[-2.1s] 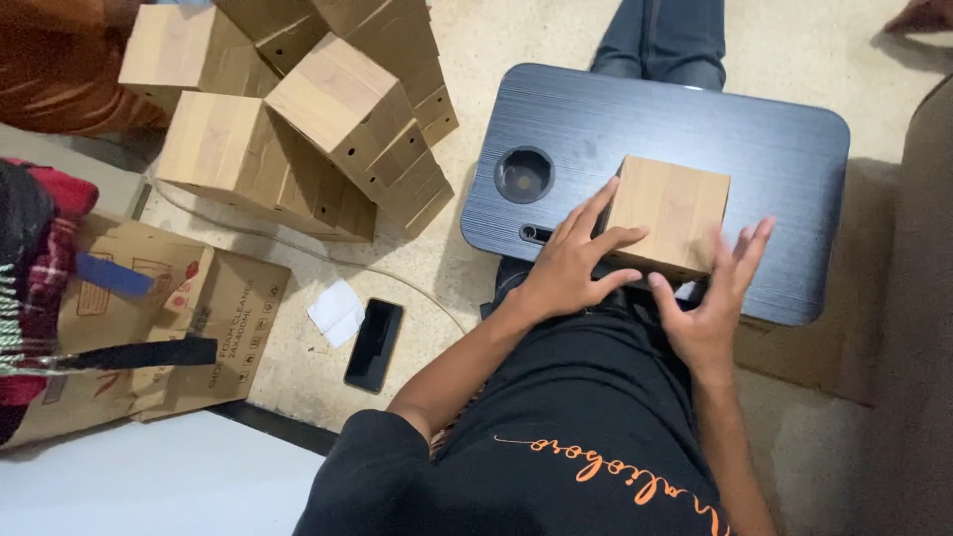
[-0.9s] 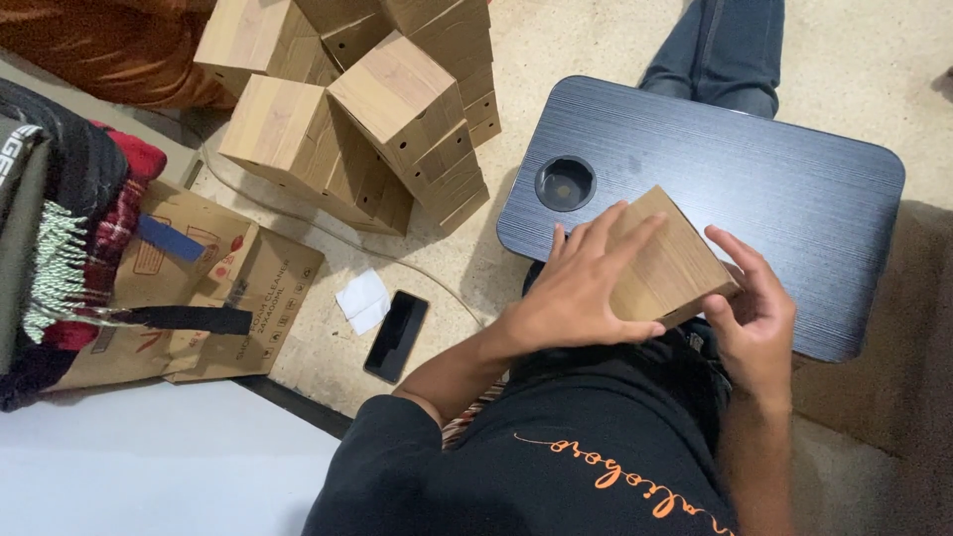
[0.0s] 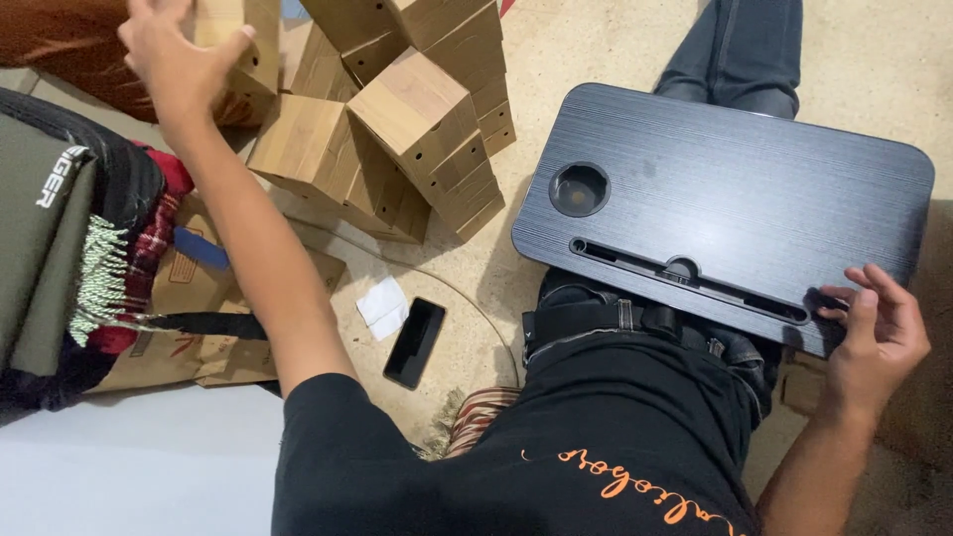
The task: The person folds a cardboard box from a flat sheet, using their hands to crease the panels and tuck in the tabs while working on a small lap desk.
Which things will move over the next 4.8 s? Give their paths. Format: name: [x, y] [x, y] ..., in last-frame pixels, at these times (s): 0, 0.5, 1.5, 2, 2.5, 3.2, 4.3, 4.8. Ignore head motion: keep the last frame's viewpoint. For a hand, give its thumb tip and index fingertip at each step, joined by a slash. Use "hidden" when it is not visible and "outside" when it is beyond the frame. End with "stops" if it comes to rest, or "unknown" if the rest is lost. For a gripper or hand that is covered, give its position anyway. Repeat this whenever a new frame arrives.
wood-print cardboard box: [235, 42] [255, 46] [263, 44] [266, 44] [246, 46] stops
left hand: [252, 27]/[201, 13] [263, 24]/outside [265, 25]/outside [266, 23]/outside unknown
right hand: [866, 287]/[871, 269] [860, 284]/[863, 269] [856, 281]/[851, 270] [856, 280]/[850, 271] [857, 284]/[851, 274] [857, 285]/[850, 275] [512, 189]/[517, 198] [509, 172]/[497, 176]

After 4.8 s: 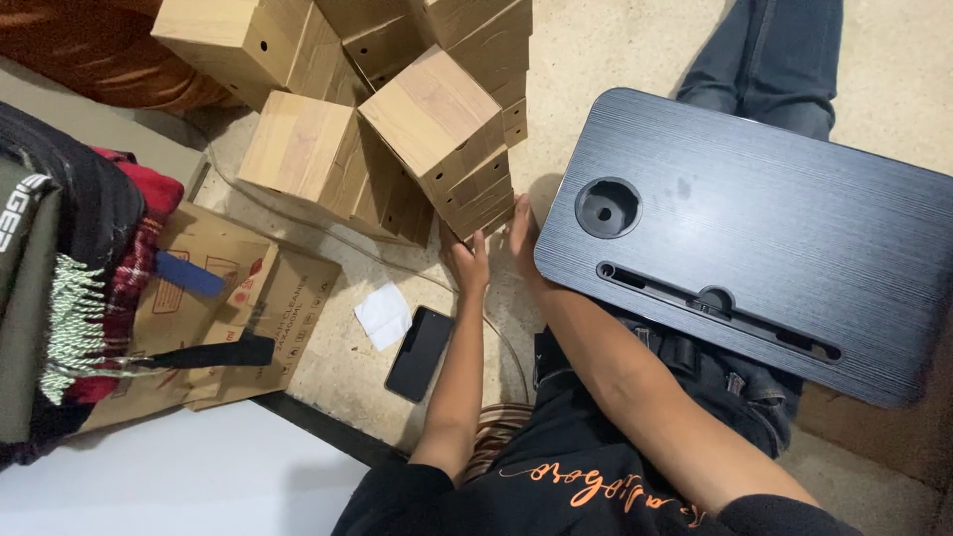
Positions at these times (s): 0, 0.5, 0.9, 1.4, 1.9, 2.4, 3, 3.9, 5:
left hand: [473, 215]/[467, 236] [475, 229]/[453, 221] [477, 223]/[458, 213] [477, 236]/[415, 222] [458, 194]/[383, 170] [453, 182]/[392, 162] [452, 186]/[395, 167] [301, 268]/[242, 260] [303, 188]/[302, 191]
right hand: [519, 180]/[503, 181] [527, 194]/[506, 195] [516, 192]/[519, 193] [511, 210]/[526, 197] [489, 134]/[494, 101] [496, 127]/[492, 120] [490, 121]/[483, 114] [567, 107]/[561, 85] [608, 110]/[586, 98]

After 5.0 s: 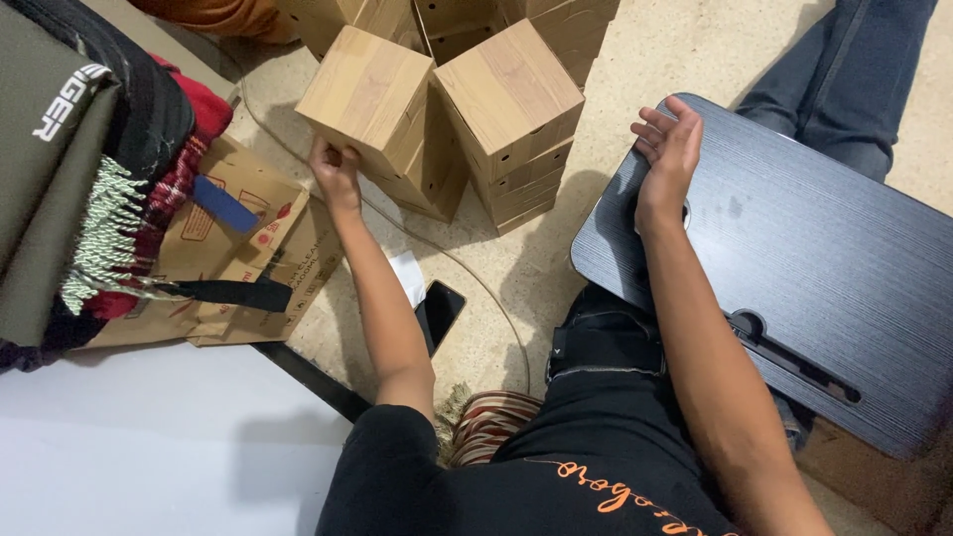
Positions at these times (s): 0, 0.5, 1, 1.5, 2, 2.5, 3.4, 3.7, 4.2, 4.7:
left hand: [348, 144]/[347, 147] [348, 147]/[349, 151] [351, 158]/[325, 130] [316, 190]/[328, 152] [358, 183]/[371, 157] [363, 192]/[368, 165] [275, 111]/[289, 93] [266, 68]/[290, 34] [277, 69]/[307, 47] [269, 93]/[296, 55]
right hand: [694, 119]/[666, 102] [514, 191]/[619, 99] [456, 170]/[516, 114] [444, 283]/[445, 247] [414, 246]/[443, 193] [417, 249]/[446, 200] [433, 269]/[459, 228] [453, 272]/[477, 232] [453, 265]/[478, 231] [458, 263]/[478, 230]

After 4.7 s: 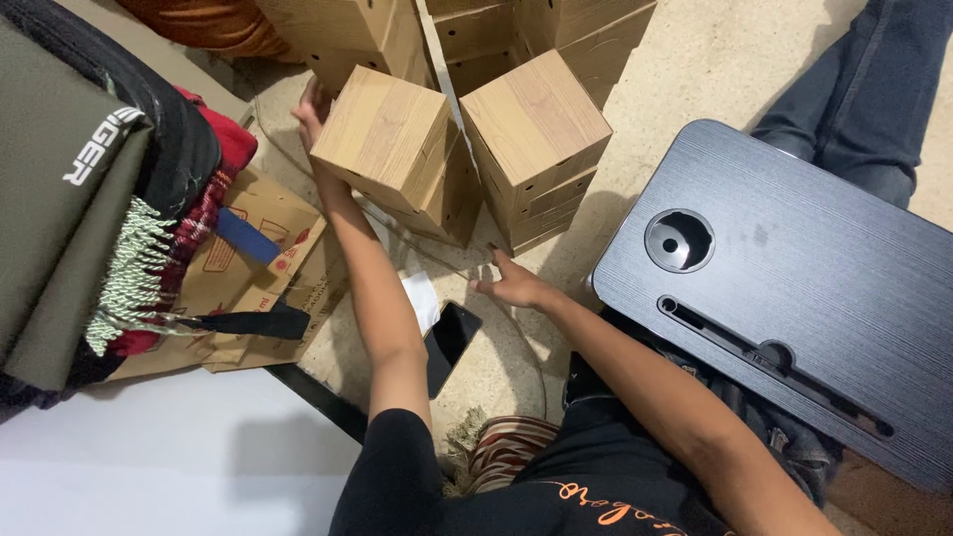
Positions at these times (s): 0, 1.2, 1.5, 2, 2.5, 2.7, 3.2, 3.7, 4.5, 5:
flat die-cut cardboard sheet: hidden hidden hidden hidden hidden hidden hidden hidden [893, 498] [901, 450]
left hand: [283, 113]/[310, 75] [350, 182]/[361, 153] [350, 179]/[362, 152] [350, 180]/[365, 153] [350, 182]/[369, 157] [345, 194]/[359, 167] [321, 300]/[338, 273] [601, 510]/[643, 429] [795, 424]/[767, 414] [776, 401]/[763, 395]
right hand: [471, 283]/[490, 248] [467, 287]/[476, 254] [472, 287]/[481, 254] [473, 285]/[486, 257] [477, 286]/[489, 260] [488, 287]/[490, 259] [635, 405]/[605, 351] [905, 526]/outside [929, 516]/[916, 523] unknown

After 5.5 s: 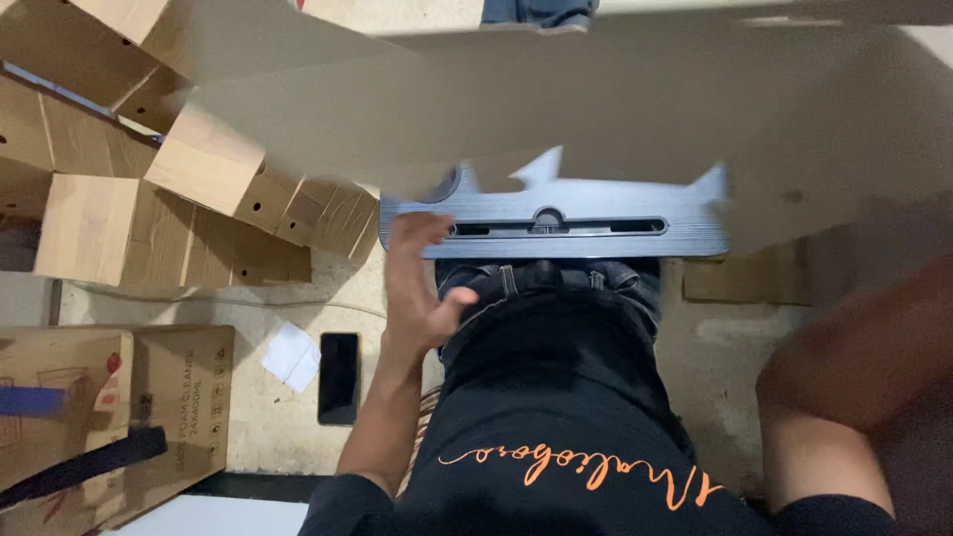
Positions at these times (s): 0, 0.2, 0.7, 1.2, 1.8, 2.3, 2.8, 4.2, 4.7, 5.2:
flat die-cut cardboard sheet: [561, 186] [492, 146] [530, 198] [521, 168] [515, 170] stops
left hand: [481, 295]/[451, 223] [418, 247]/[404, 221] [569, 256]/[566, 202] [579, 205]/[570, 151] [591, 205]/[587, 159] stops

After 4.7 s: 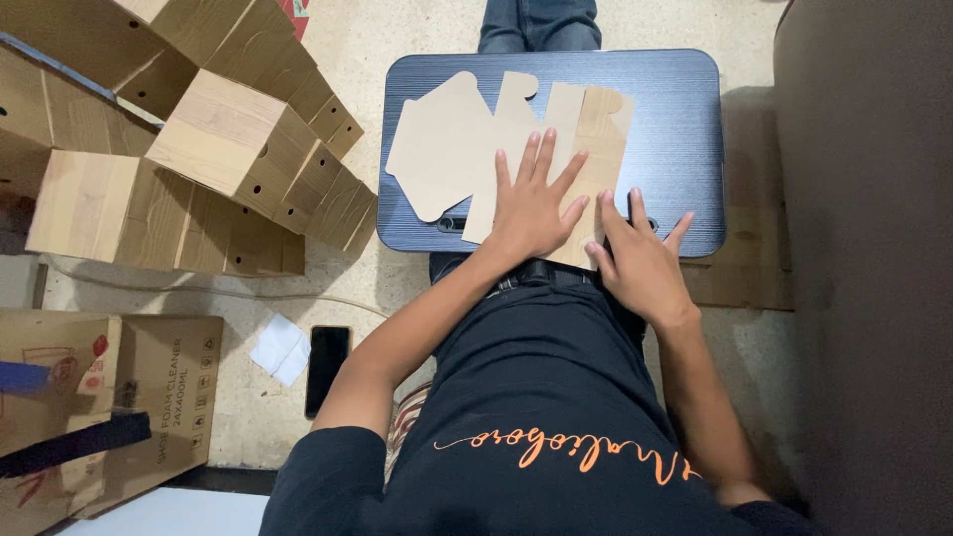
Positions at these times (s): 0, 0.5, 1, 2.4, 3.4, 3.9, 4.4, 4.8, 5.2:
left hand: [589, 198]/[584, 154] [587, 200]/[584, 155] [588, 201]/[585, 157] [588, 198]/[584, 154] [585, 194]/[582, 151] [586, 195]/[564, 148] [586, 189]/[569, 184] [581, 167]/[575, 175] [575, 175]/[565, 141]
right hand: [587, 245]/[603, 193] [566, 242]/[615, 153] [591, 203]/[629, 93] [585, 217]/[607, 176] [601, 163]/[609, 128] [579, 249]/[592, 208] [588, 266]/[622, 211] [576, 266]/[618, 196] [552, 269]/[589, 178]

